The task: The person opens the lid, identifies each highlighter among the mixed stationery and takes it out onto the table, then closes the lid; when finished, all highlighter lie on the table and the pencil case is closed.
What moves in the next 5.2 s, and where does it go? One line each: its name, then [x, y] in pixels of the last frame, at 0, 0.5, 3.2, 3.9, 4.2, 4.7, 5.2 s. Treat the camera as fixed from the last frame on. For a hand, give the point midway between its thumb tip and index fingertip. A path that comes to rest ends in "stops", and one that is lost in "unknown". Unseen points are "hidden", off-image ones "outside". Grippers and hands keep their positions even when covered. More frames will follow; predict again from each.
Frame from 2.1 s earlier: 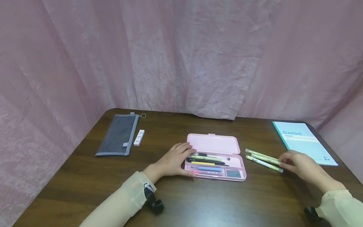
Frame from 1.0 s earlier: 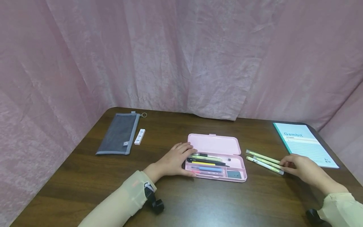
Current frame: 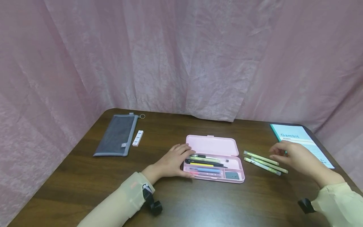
right hand: [268, 156] [252, 153] [212, 161] stops

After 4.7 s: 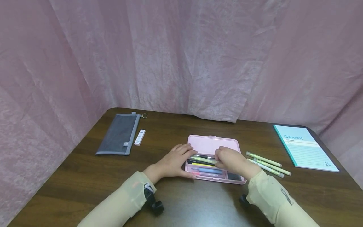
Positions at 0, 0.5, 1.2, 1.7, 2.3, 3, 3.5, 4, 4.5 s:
light green highlighter: [206, 160] [206, 160] [209, 158] [219, 156] [234, 151] [250, 154] [258, 161] [264, 168] [265, 170]
right hand: [215, 162] [216, 163] [220, 160] [230, 158] [245, 156] [261, 159] [269, 167] [275, 174] [276, 175]

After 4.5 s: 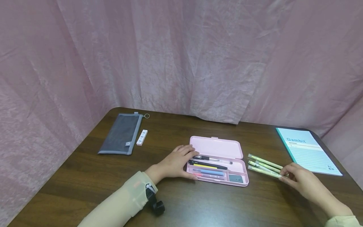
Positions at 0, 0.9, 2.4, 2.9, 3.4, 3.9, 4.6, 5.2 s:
right hand: [278, 178] [277, 181] [268, 169] [253, 164] [235, 166] [222, 173] [215, 179] [216, 180]

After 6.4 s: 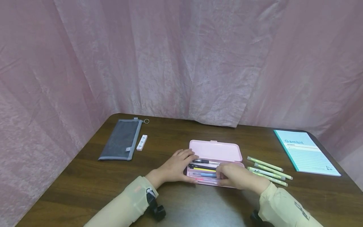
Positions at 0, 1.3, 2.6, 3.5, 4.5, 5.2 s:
pink and purple highlighter: [209, 178] [212, 172] [237, 164] [259, 165] [267, 180] [268, 182]
right hand: [217, 181] [225, 175] [246, 168] [267, 172] [274, 185] [273, 187]

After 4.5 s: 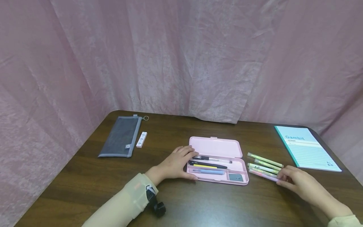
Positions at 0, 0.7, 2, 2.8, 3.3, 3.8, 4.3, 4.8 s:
right hand: [274, 181] [273, 183] [272, 171] [255, 162] [240, 164] [226, 167] [218, 171] [214, 173]

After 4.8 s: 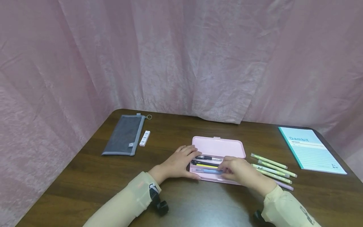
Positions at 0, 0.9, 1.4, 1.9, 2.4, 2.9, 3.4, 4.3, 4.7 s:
light blue highlighter: [212, 171] [212, 174] [212, 174] [213, 170] [213, 167] [221, 166] [231, 164] [249, 166] [251, 168]
right hand: [217, 173] [216, 175] [217, 174] [220, 171] [225, 169] [231, 168] [241, 167] [257, 170] [263, 173]

